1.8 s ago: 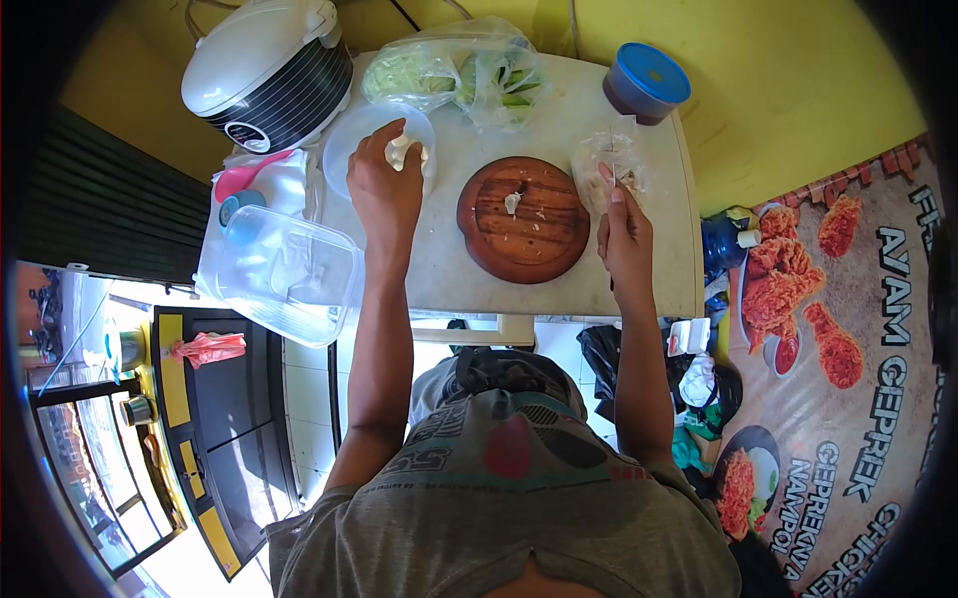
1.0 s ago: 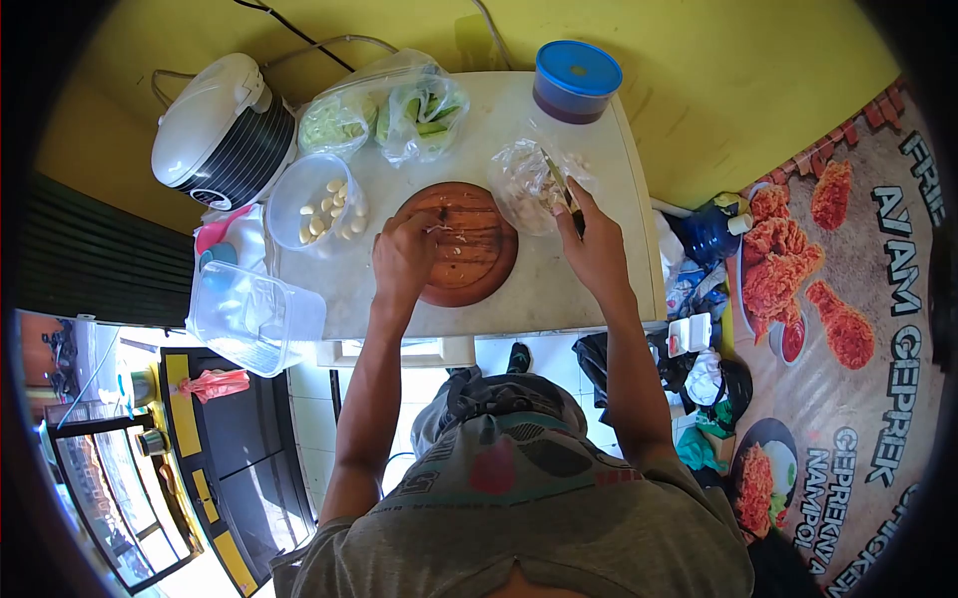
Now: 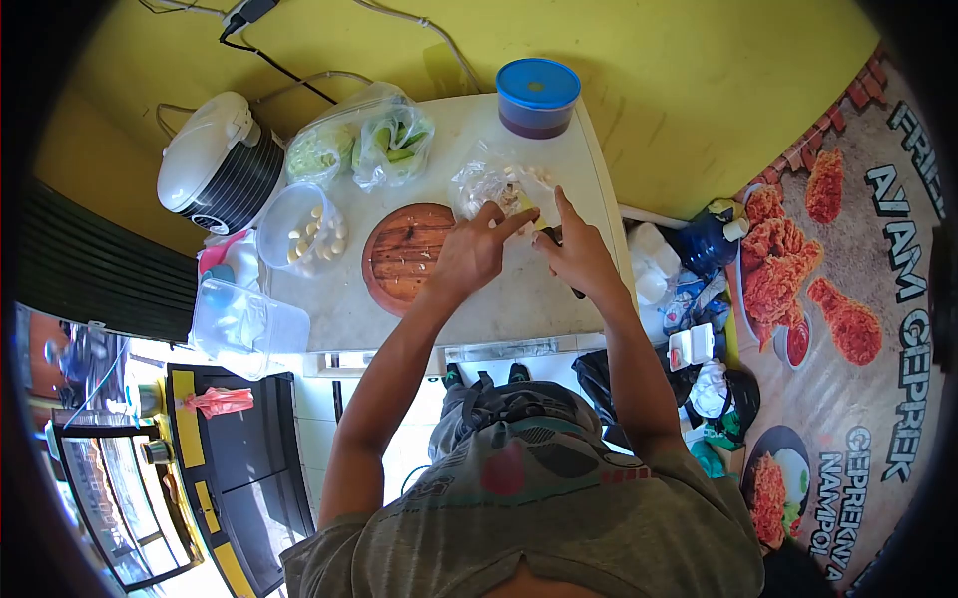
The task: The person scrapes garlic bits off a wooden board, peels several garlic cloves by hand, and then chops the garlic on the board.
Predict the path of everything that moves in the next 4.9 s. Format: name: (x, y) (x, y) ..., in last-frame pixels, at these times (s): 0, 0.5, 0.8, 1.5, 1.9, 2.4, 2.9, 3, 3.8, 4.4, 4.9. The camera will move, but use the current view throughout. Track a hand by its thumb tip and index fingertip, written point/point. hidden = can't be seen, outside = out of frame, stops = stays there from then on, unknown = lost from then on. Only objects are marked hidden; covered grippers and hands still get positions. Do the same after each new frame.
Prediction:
small black-handled knife: (551, 236) (533, 237) (547, 232) (527, 205) (540, 199) (540, 200) (499, 241) (469, 249) (466, 231) (443, 244) (436, 252)
garlic clove: hidden hidden hidden hidden hidden (519, 211) (476, 235) (451, 242) (417, 232) (410, 235) (408, 236)
left hand: (495, 240)/(530, 212) (492, 201)/(487, 193) (513, 194)/(506, 189) (479, 223)/(484, 218) (477, 225)/(480, 218) (511, 212)/(506, 203) (461, 238)/(462, 228) (433, 239)/(435, 232) (420, 233)/(406, 214) (408, 247)/(407, 237) (406, 255)/(407, 244)
right hand: (538, 237)/(562, 189) (529, 238)/(517, 219) (526, 211)/(525, 217) (526, 214)/(537, 201) (528, 220)/(539, 205) (512, 220)/(544, 224) (467, 247)/(483, 240) (444, 261)/(457, 252) (469, 228)/(466, 249) (442, 255)/(462, 255) (438, 268)/(456, 267)

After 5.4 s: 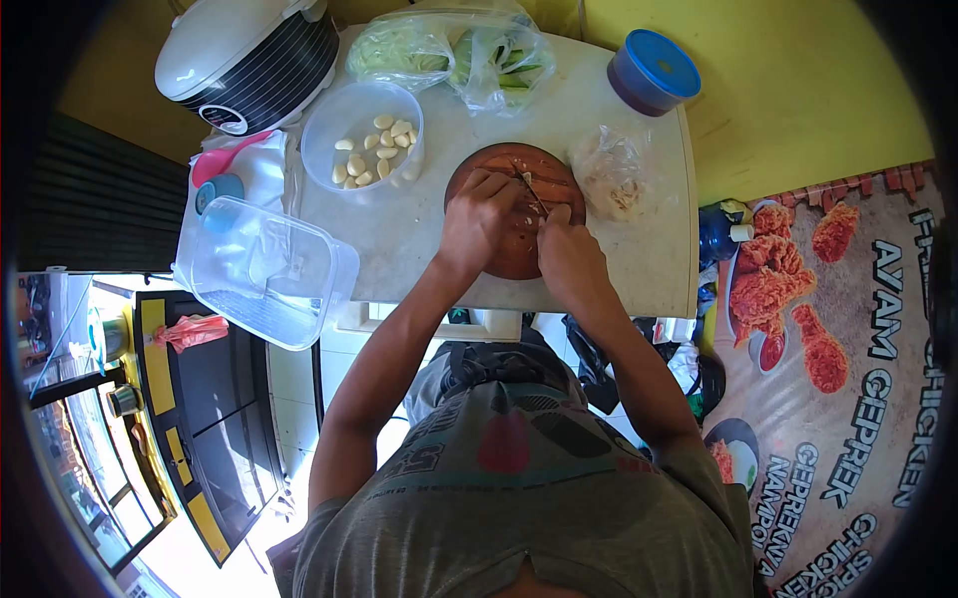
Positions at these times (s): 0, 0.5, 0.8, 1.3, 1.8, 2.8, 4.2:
small black-handled knife: (542, 208) (541, 213) (543, 223) (574, 203) (584, 183) (558, 180) (686, 219)
garlic clove: (518, 183) (516, 184) (517, 173) (516, 173) (516, 164) (493, 167) (647, 213)
left hand: (507, 205)/(518, 190) (513, 186)/(514, 171) (515, 178)/(510, 163) (509, 170)/(519, 166) (507, 167)/(521, 162) (482, 175)/(492, 165) (624, 199)/(623, 197)
right hand: (545, 227)/(558, 229) (541, 230)/(559, 234) (542, 238)/(557, 247) (548, 222)/(560, 216) (556, 206)/(560, 207) (553, 198)/(567, 185) (653, 221)/(648, 211)

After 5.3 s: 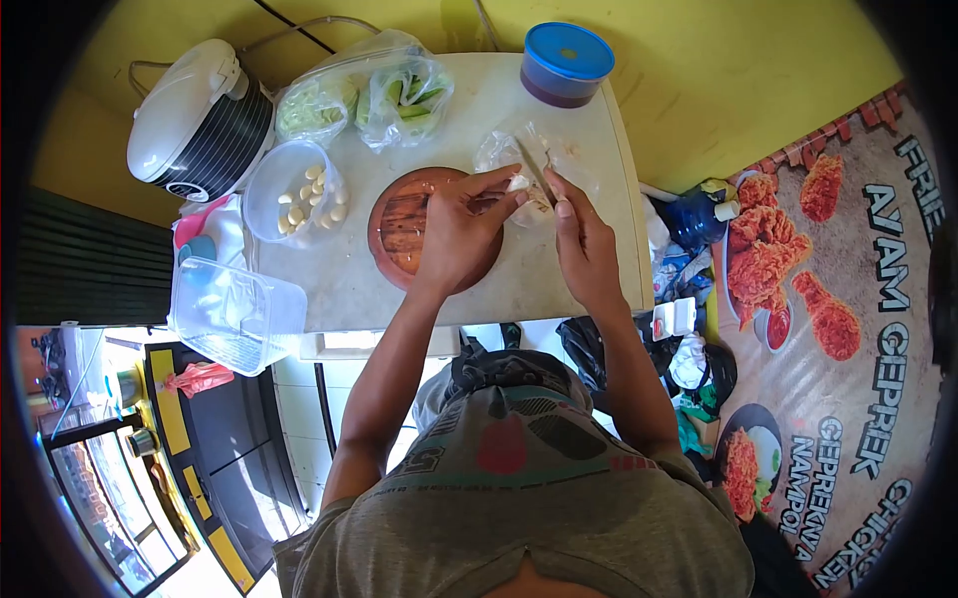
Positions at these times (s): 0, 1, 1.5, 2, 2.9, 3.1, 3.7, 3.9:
small black-handled knife: (543, 184) (481, 193) (509, 199) (585, 176) (492, 191) (483, 196) (486, 198) (495, 192)
garlic clove: (519, 184) (483, 200) (479, 194) (449, 183) (472, 201) (480, 205) (483, 209) (490, 207)
left hand: (520, 200)/(513, 178) (480, 215)/(471, 200) (478, 210)/(476, 187) (442, 195)/(455, 180) (476, 213)/(468, 191) (482, 213)/(473, 201) (483, 220)/(480, 206) (487, 219)/(486, 202)
right hand: (561, 202)/(557, 173) (498, 214)/(488, 178) (513, 194)/(481, 194) (564, 174)/(570, 195) (509, 206)/(493, 181) (504, 208)/(485, 174) (501, 216)/(490, 194) (511, 204)/(488, 193)

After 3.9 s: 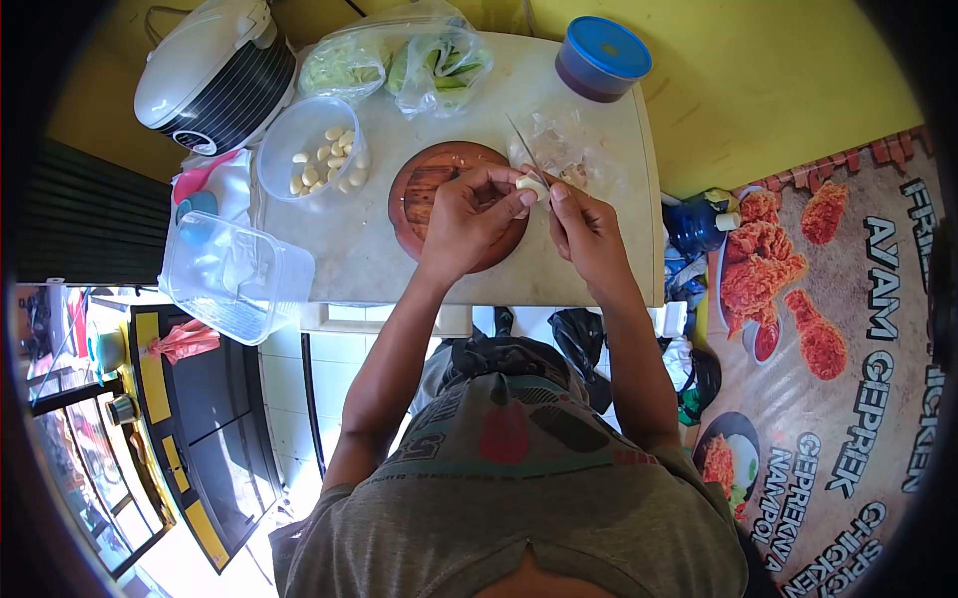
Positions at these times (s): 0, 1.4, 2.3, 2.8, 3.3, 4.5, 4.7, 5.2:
small black-handled knife: (539, 173) (613, 177) (604, 164) (547, 182) (523, 176) (606, 158) (600, 158) (599, 154)
garlic clove: (531, 187) (505, 176) (520, 178) (523, 178) hidden (460, 170) (446, 182) hidden
left hand: (528, 199)/(527, 182) (496, 179)/(502, 162) (511, 185)/(512, 163) (518, 191)/(513, 168) (517, 191)/(513, 178) (456, 170)/(459, 158) (452, 185)/(446, 170) (373, 150)/(367, 134)
right hand: (555, 187)/(529, 174) (621, 167)/(603, 191) (589, 165)/(597, 169) (559, 193)/(560, 153) (534, 198)/(534, 156) (593, 169)/(599, 176) (587, 171)/(597, 172) (594, 161)/(598, 156)

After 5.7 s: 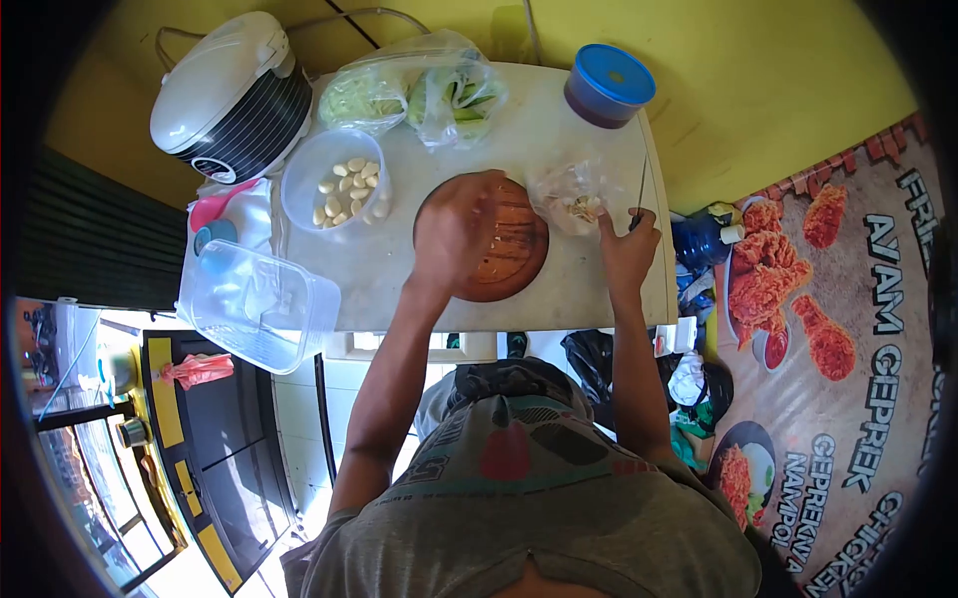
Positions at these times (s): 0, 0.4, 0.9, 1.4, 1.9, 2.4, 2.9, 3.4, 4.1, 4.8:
small black-handled knife: (639, 206) (632, 206) (678, 116) (697, 74) (573, 236) (527, 234) (514, 249) (509, 248) (508, 244) (560, 227)
clear plastic bag of garlic and skins: (572, 194) (582, 190) (588, 149) (601, 114) (602, 149) stops
left hand: (490, 198)/(496, 178) (580, 194)/(567, 177) (552, 107)/(528, 98) (565, 54)/(558, 50) (412, 236)/(413, 215) (411, 255)/(410, 240) (410, 251)/(409, 239) (407, 246)/(408, 236) (414, 247)/(418, 237) (412, 249)/(417, 238)
right hand: (609, 213)/(636, 212) (610, 213)/(618, 223) (651, 112)/(649, 120) (672, 67)/(663, 75) (564, 244)/(562, 243) (535, 250)/(549, 253) (532, 268)/(527, 249) (524, 277)/(512, 257) (530, 265)/(520, 238) (568, 247)/(565, 219)

